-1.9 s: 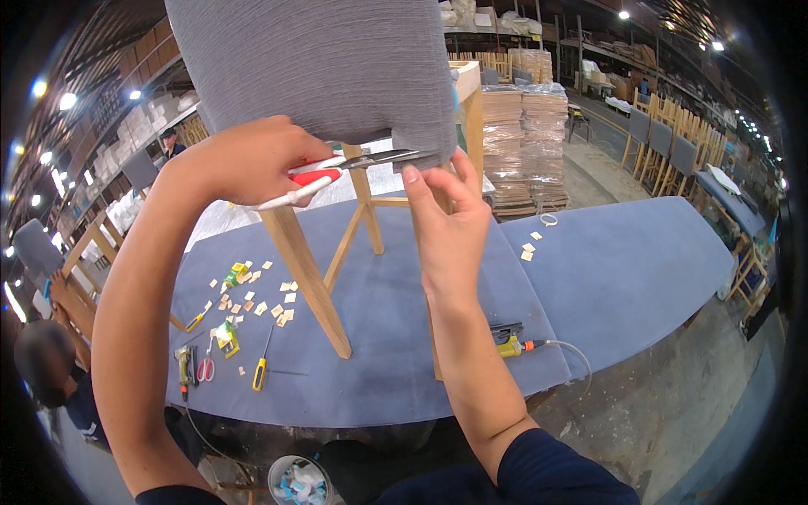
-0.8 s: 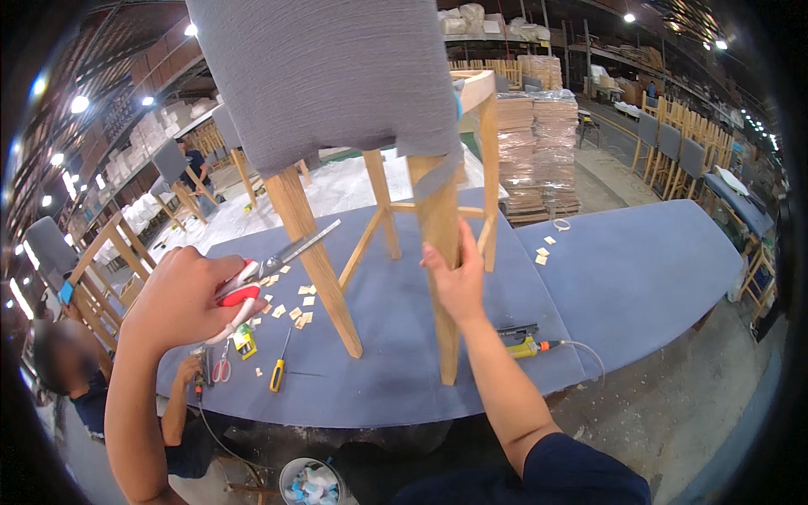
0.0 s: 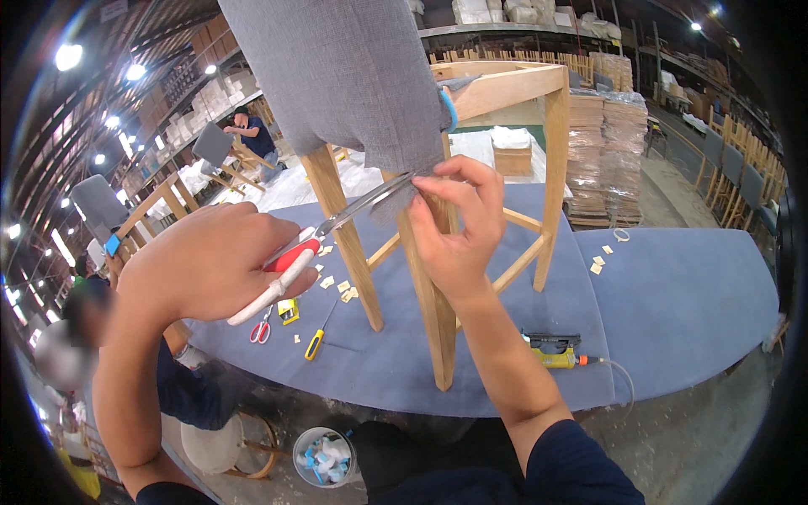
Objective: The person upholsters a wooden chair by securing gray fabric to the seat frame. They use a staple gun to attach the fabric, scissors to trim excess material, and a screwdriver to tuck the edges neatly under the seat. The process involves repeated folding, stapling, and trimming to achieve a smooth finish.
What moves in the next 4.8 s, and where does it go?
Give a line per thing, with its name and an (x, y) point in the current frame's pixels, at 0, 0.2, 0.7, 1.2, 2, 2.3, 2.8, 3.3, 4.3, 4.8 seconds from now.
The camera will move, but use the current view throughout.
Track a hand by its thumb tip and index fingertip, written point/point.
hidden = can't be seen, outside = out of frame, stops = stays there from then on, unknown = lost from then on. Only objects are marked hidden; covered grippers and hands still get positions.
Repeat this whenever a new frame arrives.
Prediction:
red and white scissors: (316, 237) (319, 231) (322, 228) (344, 211) (337, 411) (331, 309) stops
yellow-handled screwdriver: (319, 335) (319, 335) (319, 335) (319, 335) (319, 335) (319, 335) (319, 335) (319, 335) (439, 430) (522, 299)
strip of gray fabric: (394, 202) (386, 203) (398, 195) (399, 198) (500, 457) (455, 441) (347, 448) hidden hidden hidden
left hand: (311, 279)/(261, 269) (319, 275)/(265, 263) (328, 267)/(278, 266) (350, 246)/(300, 244) (337, 406)/(321, 412) (350, 377)/(343, 371) (319, 460)/(330, 458) (353, 386)/(348, 378) (433, 448)/(444, 433) (424, 158)/(321, 121)
right hand: (416, 200)/(430, 174) (437, 182)/(444, 178) (434, 167)/(427, 178) (438, 169)/(433, 176) (495, 446)/(503, 451) (455, 440)/(462, 439) (406, 459)/(391, 446) (467, 394)/(463, 392) (419, 434)/(413, 418) (511, 320)/(512, 293)

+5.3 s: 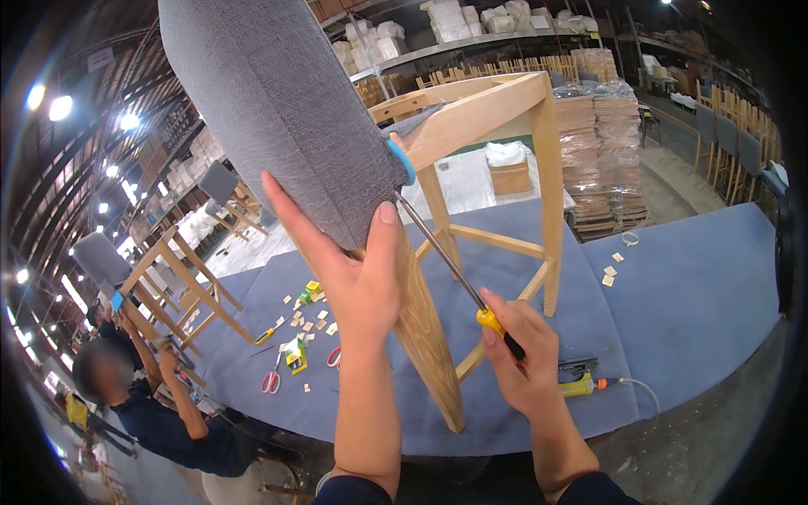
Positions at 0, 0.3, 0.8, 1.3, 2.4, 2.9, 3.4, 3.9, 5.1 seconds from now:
wooden chair with gray upholstered back: (379, 196) (382, 197) (383, 193) (378, 197) (382, 213) (368, 210) (377, 207) (364, 219) (351, 206)
yellow-handled screwdriver: (480, 307) (484, 312) (485, 304) (473, 315) (513, 281) (478, 299) (554, 338) (544, 365) (439, 353)
left hand: (388, 205)/(271, 177) (390, 209)/(273, 178) (392, 211)/(277, 180) (387, 212)/(273, 182) (404, 213)/(279, 179) (394, 218)/(267, 184) (443, 337)/(418, 306) (470, 403)/(439, 365) (394, 384)/(388, 353)
right hand: (484, 333)/(485, 291) (484, 331)/(482, 295) (479, 321)/(478, 286) (475, 330)/(476, 294) (497, 308)/(500, 277) (463, 318)/(465, 288) (535, 356)/(535, 333) (515, 408)/(479, 362) (406, 221)/(475, 134)

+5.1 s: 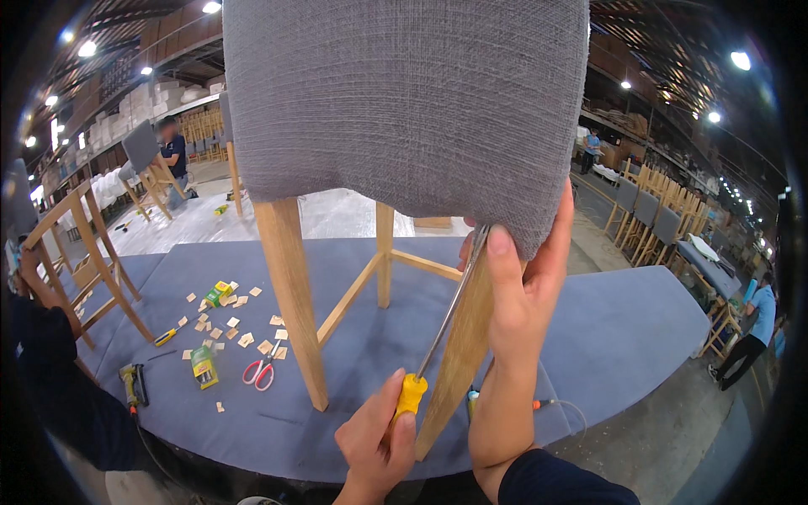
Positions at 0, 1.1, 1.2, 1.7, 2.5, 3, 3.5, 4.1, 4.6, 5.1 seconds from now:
yellow-handled screwdriver: (419, 375) (412, 376) (417, 358) (420, 375) (433, 358) (431, 375) (424, 369) (426, 360) (431, 391) (544, 349)
left hand: (404, 410)/(392, 375) (405, 404)/(388, 368) (411, 383)/(397, 350) (414, 402)/(395, 367) (426, 383)/(410, 349) (427, 401)/(404, 366) (421, 395)/(405, 357) (422, 386)/(401, 351) (426, 421)/(411, 390) (450, 267)/(443, 262)
right hand: (489, 234)/(546, 175) (491, 235)/(549, 173) (487, 234)/(546, 171) (497, 233)/(545, 174) (504, 236)/(547, 175) (518, 232)/(549, 165) (516, 230)/(552, 169) (541, 248)/(549, 168) (497, 332)/(532, 267) (529, 371)/(513, 341)

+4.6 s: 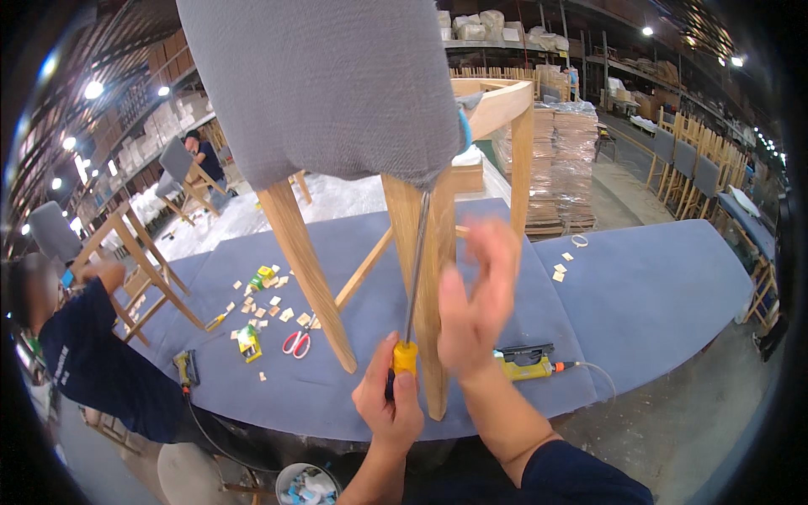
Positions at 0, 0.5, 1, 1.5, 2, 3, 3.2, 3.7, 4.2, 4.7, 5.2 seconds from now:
yellow-handled screwdriver: (408, 341) (518, 301) (476, 304) (472, 294) (458, 290) (417, 315) (414, 314) (413, 308) (413, 303) (398, 303) (398, 311)
left hand: (401, 369)/(391, 341) (376, 221)/(390, 219) (378, 188)/(429, 204) (383, 187)/(425, 204) (386, 190)/(420, 204) (418, 331)/(409, 309) (418, 329)/(409, 305) (420, 322)/(404, 300) (416, 316)/(404, 289) (402, 321)/(392, 289) (398, 327)/(390, 297)
right hand: (435, 278)/(469, 214) (498, 323)/(485, 292) (478, 327)/(481, 294) (474, 319)/(469, 289) (467, 311)/(459, 278) (449, 167)/(485, 114) (465, 170)/(486, 111) (484, 174)/(472, 114) (484, 175)/(474, 116) (455, 173)/(488, 125) (448, 186)/(487, 111)

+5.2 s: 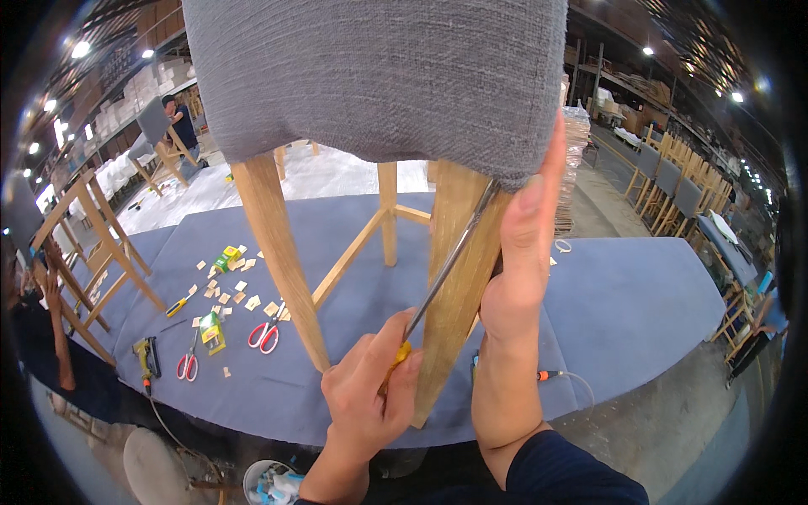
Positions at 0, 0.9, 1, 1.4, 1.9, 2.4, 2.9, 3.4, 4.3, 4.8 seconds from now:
wooden chair with gray upholstered back: (398, 151) (406, 153) (414, 152) (426, 153) (430, 156) (423, 155) (431, 157) stops
yellow-handled screwdriver: (410, 331) (416, 333) (421, 335) (401, 342) (396, 357) (402, 335) (410, 339) (414, 347) (403, 324) (413, 314)
left hand: (408, 349)/(403, 314) (408, 354)/(403, 315) (414, 357)/(408, 319) (399, 368)/(382, 328) (394, 384)/(374, 344) (395, 360)/(388, 312) (407, 365)/(395, 319) (414, 369)/(395, 324) (412, 327)/(401, 310) (422, 327)/(410, 306)
right hand: (537, 194)/(564, 107) (520, 187)/(546, 115) (524, 185)/(556, 110) (518, 184)/(559, 103) (510, 189)/(547, 110) (516, 182)/(542, 108) (518, 173)/(559, 107) (512, 179)/(541, 106) (507, 181)/(533, 114) (505, 189)/(535, 112)

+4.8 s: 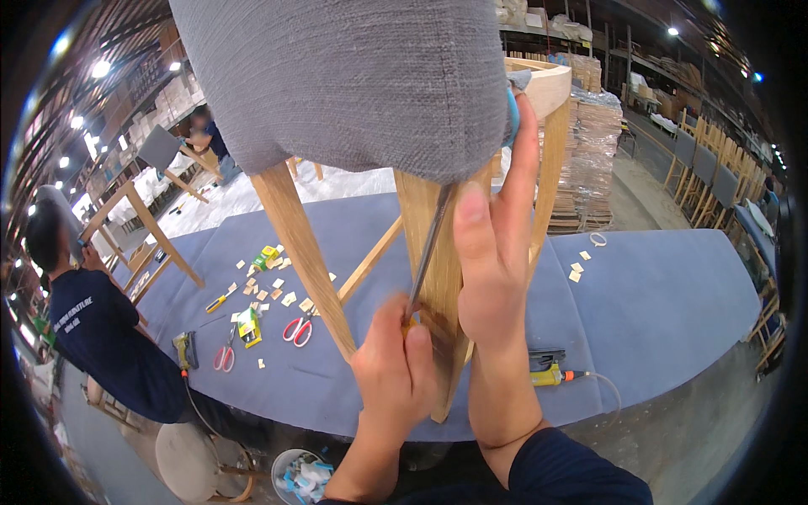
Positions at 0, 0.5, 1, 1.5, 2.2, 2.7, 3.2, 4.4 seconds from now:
wooden chair with gray upholstered back: (398, 164) (400, 161) (393, 160) (398, 166) (398, 166) (403, 203) (389, 209) (444, 165)
yellow-handled screwdriver: (412, 311) (415, 318) (406, 297) (413, 300) (402, 293) (389, 353) (258, 369) (294, 394)
thin dark metal rod: (314, 375) (314, 375) (314, 375) (314, 375) (314, 375) hidden hidden (311, 400)
left hand: (421, 323)/(409, 303) (412, 327)/(402, 294) (412, 308)/(399, 271) (410, 314)/(396, 279) (407, 297)/(396, 263) (412, 358)/(401, 335) (317, 371)/(306, 366) (301, 385)/(304, 385)
right hand: (463, 188)/(511, 102) (438, 206)/(520, 108) (439, 194)/(517, 108) (431, 210)/(511, 110) (433, 198)/(513, 105) (557, 197)/(535, 147) (568, 178)/(508, 139) (480, 278)/(570, 156)

